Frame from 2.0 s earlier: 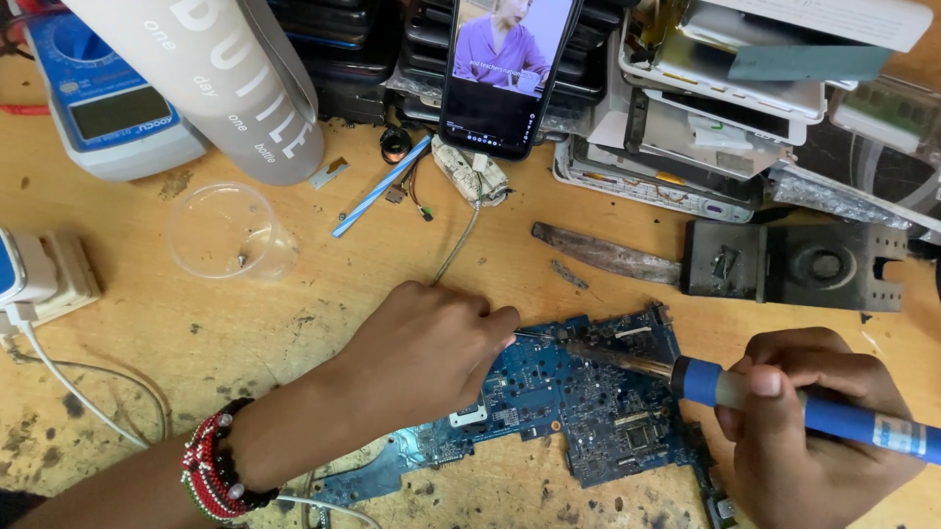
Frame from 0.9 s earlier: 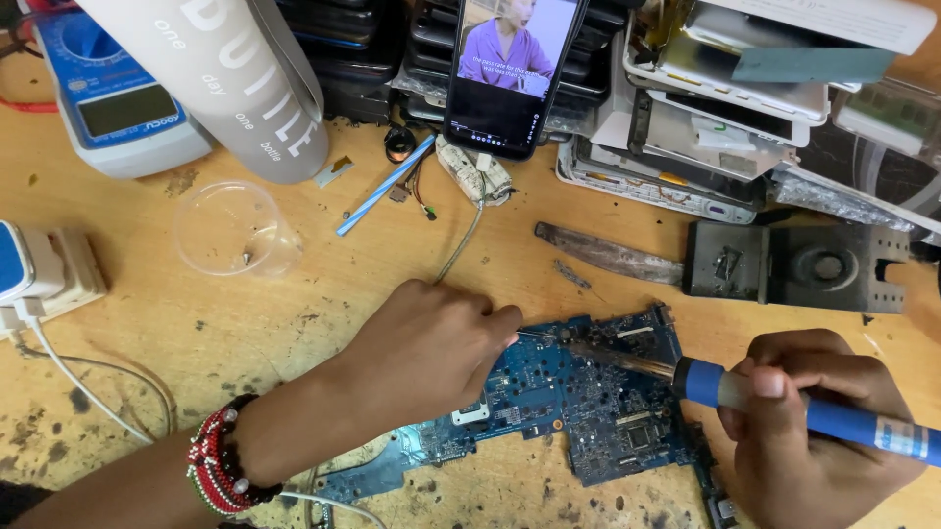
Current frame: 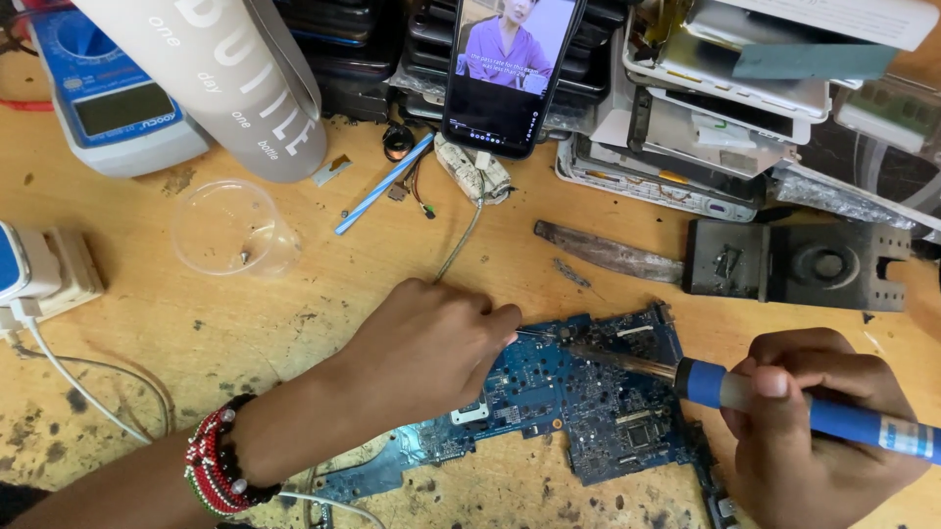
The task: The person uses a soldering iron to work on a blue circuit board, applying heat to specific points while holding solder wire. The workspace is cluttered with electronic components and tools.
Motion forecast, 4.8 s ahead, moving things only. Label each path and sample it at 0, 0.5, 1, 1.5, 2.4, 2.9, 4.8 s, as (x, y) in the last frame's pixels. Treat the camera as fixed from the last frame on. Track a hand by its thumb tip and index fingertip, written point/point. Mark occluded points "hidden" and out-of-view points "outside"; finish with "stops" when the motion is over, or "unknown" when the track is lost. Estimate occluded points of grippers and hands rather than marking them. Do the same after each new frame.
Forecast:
blue soldering iron: (740, 392) (736, 388) (741, 394) (736, 389) (735, 390) (739, 391) (844, 417)
blue circuit board: (547, 389) (547, 389) (547, 389) (547, 389) (547, 389) (547, 389) (581, 389)
thin metal tweezers: (526, 331) (527, 331) (526, 331) (526, 331) (526, 331) (526, 331) (615, 463)
left hand: (498, 339)/(491, 338) (497, 340)/(489, 338) (496, 340)/(487, 338) (495, 340)/(488, 339) (497, 339)/(490, 338) (494, 339)/(490, 337) (616, 479)/(562, 445)
right hand: (764, 353)/(773, 385) (758, 357)/(772, 386) (765, 355)/(770, 387) (760, 355)/(771, 386) (761, 355)/(769, 384) (764, 353)/(772, 388) (905, 359)/(885, 403)

